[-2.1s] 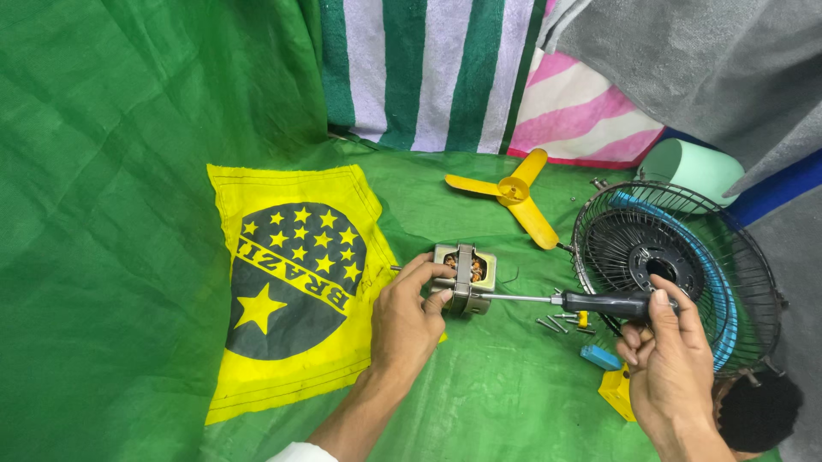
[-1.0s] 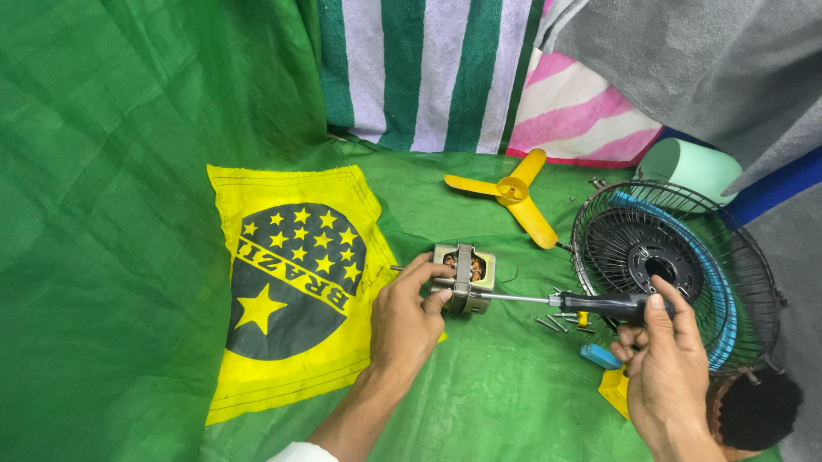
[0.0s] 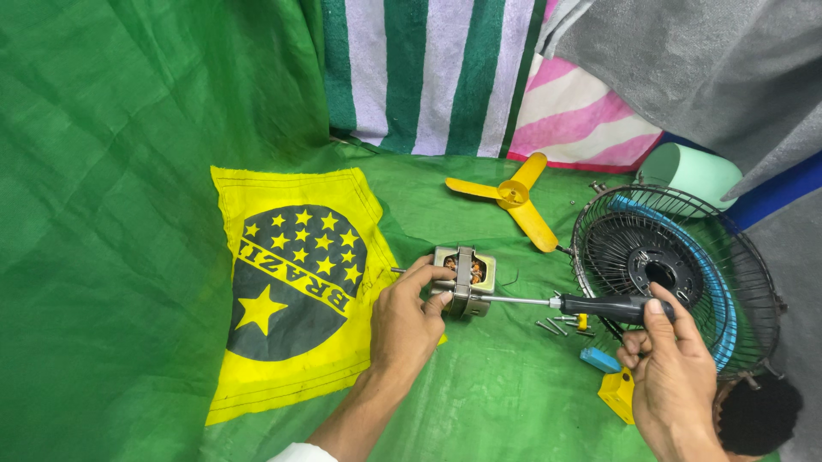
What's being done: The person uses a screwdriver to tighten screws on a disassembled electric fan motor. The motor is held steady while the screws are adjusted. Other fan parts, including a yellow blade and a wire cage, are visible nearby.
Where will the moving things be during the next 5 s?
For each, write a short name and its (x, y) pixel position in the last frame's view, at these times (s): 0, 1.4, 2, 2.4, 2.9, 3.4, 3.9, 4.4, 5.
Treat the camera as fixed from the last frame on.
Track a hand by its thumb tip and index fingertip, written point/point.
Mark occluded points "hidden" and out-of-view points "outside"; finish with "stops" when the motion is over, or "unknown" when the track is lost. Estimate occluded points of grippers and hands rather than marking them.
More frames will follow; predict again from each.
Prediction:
right hand: (657, 305)/(651, 280) (654, 307)/(651, 282) (652, 315)/(654, 287) (654, 309)/(652, 285) (661, 319)/(661, 290) (654, 314)/(658, 287) (657, 310)/(657, 284) (651, 321)/(650, 291) (652, 308)/(654, 285)

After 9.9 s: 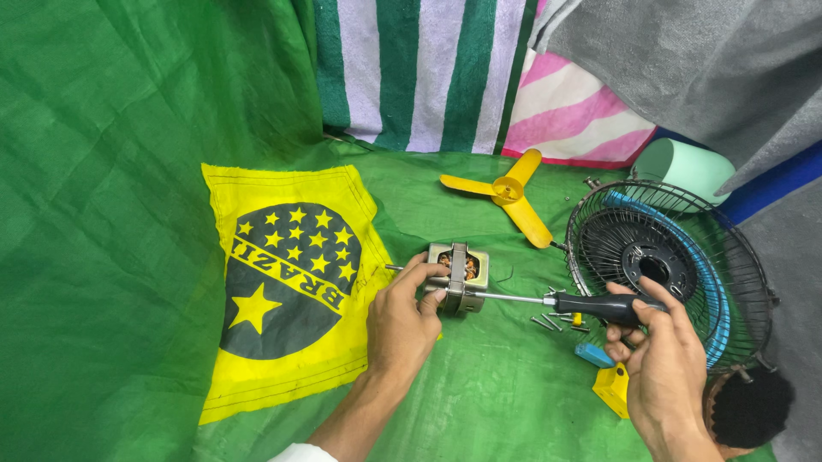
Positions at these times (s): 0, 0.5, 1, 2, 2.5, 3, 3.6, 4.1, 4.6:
black-handled screwdriver: (577, 304) (576, 299) (577, 300) (574, 310) (572, 317) (571, 319) stops
left hand: (438, 297)/(442, 271) (437, 292)/(442, 268) (439, 294)/(450, 261) (438, 293)/(446, 256) stops
right hand: (644, 310)/(644, 284) (631, 293)/(625, 290) (635, 299)/(633, 273) (633, 311)/(626, 299) (624, 312)/(611, 328) (597, 343)/(601, 317) (596, 324)/(595, 340) (596, 334)/(590, 322) (594, 324)/(597, 347)

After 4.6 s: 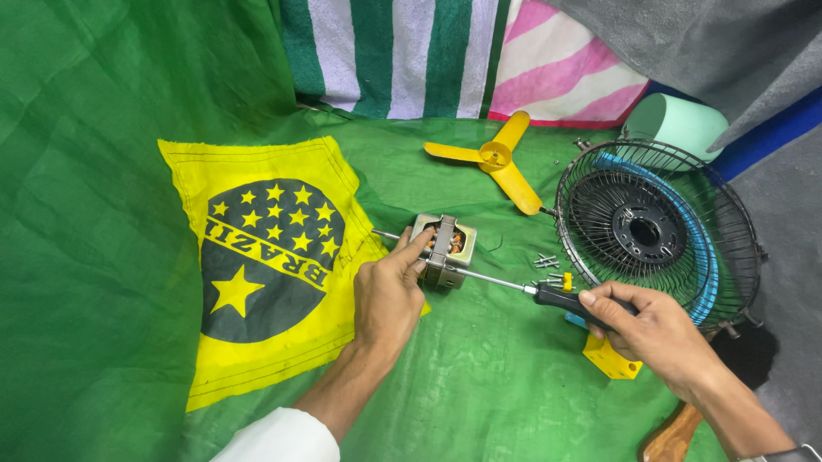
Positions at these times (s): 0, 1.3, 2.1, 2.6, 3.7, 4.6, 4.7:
black-handled screwdriver: (556, 296) (505, 319) stops
left hand: (417, 265)/(430, 229) (424, 268)/(433, 233) (423, 270)/(433, 231) (422, 267)/(404, 234) (476, 293)/(471, 271) (476, 285)/(470, 277) (477, 285)/(470, 276)
right hand: (582, 296)/(585, 319) (531, 330)/(550, 308) (562, 298)/(550, 276) (530, 287)/(531, 271) (497, 277)/(485, 296) (495, 280)/(483, 282) (493, 291)/(486, 278)

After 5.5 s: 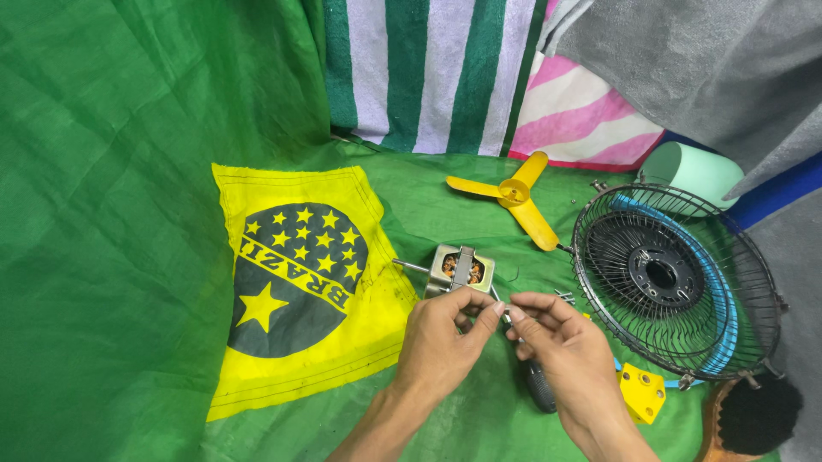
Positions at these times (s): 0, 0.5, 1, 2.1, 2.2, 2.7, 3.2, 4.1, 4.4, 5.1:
right hand: (518, 320)/(510, 306) (522, 312)/(510, 311) (519, 315)/(506, 317) (522, 311)/(509, 315) (520, 319)/(510, 310) (523, 312)/(510, 316) (516, 318)/(504, 314) (522, 318)/(507, 320) (519, 319)/(506, 317) (520, 308)/(505, 325)

